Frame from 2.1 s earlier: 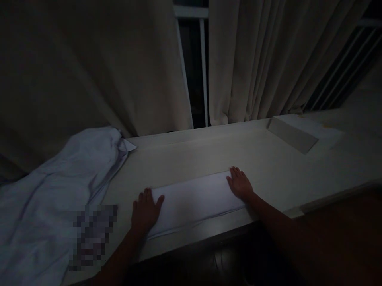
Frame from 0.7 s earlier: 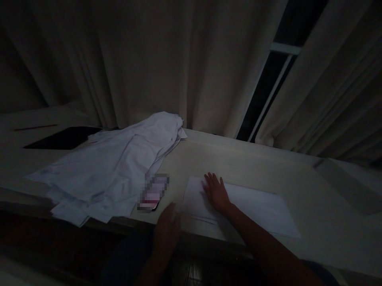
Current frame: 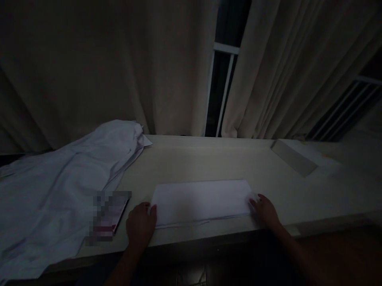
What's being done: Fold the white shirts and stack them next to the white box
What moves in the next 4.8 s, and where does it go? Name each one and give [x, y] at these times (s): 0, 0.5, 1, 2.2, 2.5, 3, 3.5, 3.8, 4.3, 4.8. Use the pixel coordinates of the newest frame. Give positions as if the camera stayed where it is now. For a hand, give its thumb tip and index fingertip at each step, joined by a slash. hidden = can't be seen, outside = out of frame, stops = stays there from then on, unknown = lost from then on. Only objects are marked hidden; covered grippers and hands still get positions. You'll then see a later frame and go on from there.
folded white shirt: [204, 201] [203, 202] [212, 195] [216, 197] [214, 198] [214, 196] [218, 194] [214, 194] [199, 200] [186, 209]
left hand: [156, 205]/[151, 205] [211, 201]/[208, 187] [220, 198]/[211, 185] [224, 194]/[223, 184] [225, 194]/[225, 184] [225, 194]/[222, 182] [225, 194]/[221, 180] [224, 194]/[220, 179] [224, 199]/[219, 185] [168, 191]/[176, 195]
right hand: [251, 200]/[256, 195] [248, 191]/[252, 193] [254, 177]/[256, 177] [254, 173]/[258, 174] [251, 174]/[254, 180] [249, 168]/[251, 169] [243, 159]/[244, 159] [232, 157]/[233, 155] [205, 161]/[205, 156] [166, 183]/[175, 176]

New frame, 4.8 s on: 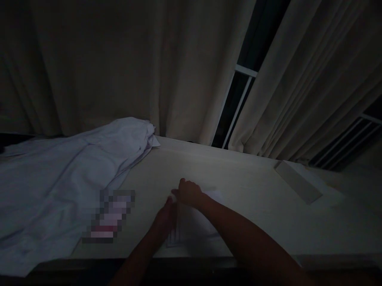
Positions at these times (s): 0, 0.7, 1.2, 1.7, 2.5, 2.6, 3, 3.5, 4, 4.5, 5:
left hand: [178, 198]/[183, 203] [182, 206]/[178, 202] [179, 208]/[174, 203] [179, 209]/[181, 201] [177, 209]/[181, 203] [177, 210]/[182, 203] [177, 210]/[181, 203] [178, 210]/[180, 203] [177, 211]/[179, 204] [192, 212]/[193, 199] [222, 226]/[226, 210]
right hand: [177, 189]/[185, 183] [225, 228]/[229, 212] [229, 228]/[226, 214] [228, 232]/[226, 214] [210, 191]/[215, 197] [209, 192]/[216, 197] [220, 199]/[222, 192] [207, 212]/[214, 197] [212, 215]/[218, 199] [210, 214]/[215, 200] [216, 195]/[215, 188]

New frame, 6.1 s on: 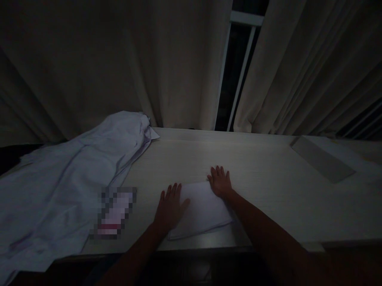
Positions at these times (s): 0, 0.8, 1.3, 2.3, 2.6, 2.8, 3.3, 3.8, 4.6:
folded white shirt: [198, 208] [198, 208] [198, 208] [198, 208] [198, 208] [198, 208] [198, 208] [198, 208] [203, 215]
left hand: [188, 201]/[182, 187] [191, 200]/[181, 184] [198, 221]/[194, 198] [199, 221]/[195, 198] [199, 221]/[195, 198] [200, 222]/[196, 199] [199, 222]/[197, 199] [200, 222]/[195, 199] [198, 211]/[190, 193]
right hand: [210, 175]/[213, 167] [208, 204]/[212, 188] unknown

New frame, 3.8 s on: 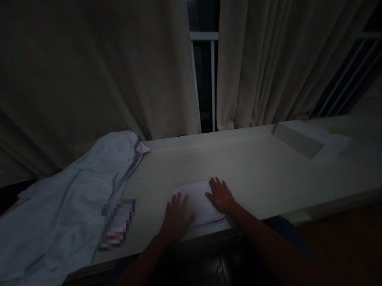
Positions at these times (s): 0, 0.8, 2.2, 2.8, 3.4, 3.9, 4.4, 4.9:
folded white shirt: [198, 204] [197, 210] [202, 231] [200, 197] [200, 195] [201, 196] [201, 195] [199, 197]
left hand: [193, 215]/[187, 196] [190, 206]/[182, 192] [171, 253]/[182, 243] [179, 185]/[181, 190] [195, 203]/[192, 190] [192, 204]/[191, 191] [196, 201]/[191, 189] [204, 189]/[200, 180]
right hand: [207, 193]/[209, 182] [208, 205]/[208, 189] [245, 248]/[229, 234] [217, 175]/[220, 171] [232, 211]/[230, 196] [230, 208]/[229, 197] [232, 209]/[226, 195] [203, 183]/[204, 179]

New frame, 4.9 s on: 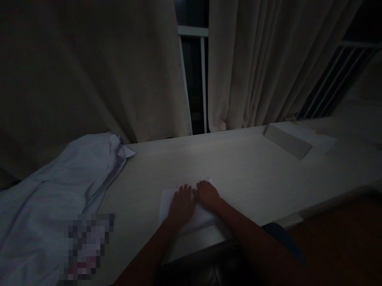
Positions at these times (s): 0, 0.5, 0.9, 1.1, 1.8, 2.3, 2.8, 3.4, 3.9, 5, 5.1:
left hand: [195, 198]/[191, 187] [177, 201]/[171, 190] [164, 226]/[166, 209] [160, 227]/[162, 210] [159, 228]/[162, 211] [163, 223]/[165, 208] [219, 189]/[215, 180] [219, 190]/[212, 177] [214, 188]/[215, 179] [213, 193]/[211, 180] [204, 202]/[202, 187]
right hand: [194, 192]/[195, 186] [199, 190]/[203, 180] [198, 192]/[203, 181] [185, 200]/[186, 186] [172, 237]/[172, 216] [215, 227]/[218, 203] [225, 211]/[226, 202] [226, 209]/[225, 208] [213, 192]/[212, 183] [230, 224]/[225, 208] [229, 222]/[225, 206]

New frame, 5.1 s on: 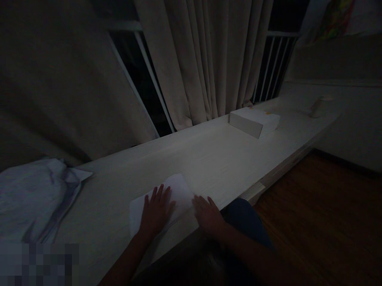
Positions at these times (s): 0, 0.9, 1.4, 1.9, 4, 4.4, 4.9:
folded white shirt: [162, 209] [162, 209] [162, 209] [158, 212] [225, 148] stops
left hand: [173, 203]/[170, 189] [153, 229]/[144, 214] [148, 216]/[139, 208] [120, 257]/[112, 244] [127, 256]/[119, 250] [125, 258]/[116, 252] [118, 268]/[110, 259]
right hand: [197, 213]/[192, 200] [169, 208]/[172, 193] [150, 212]/[155, 197] [139, 237]/[142, 215] [215, 157]/[220, 150] [216, 162]/[220, 154] unknown

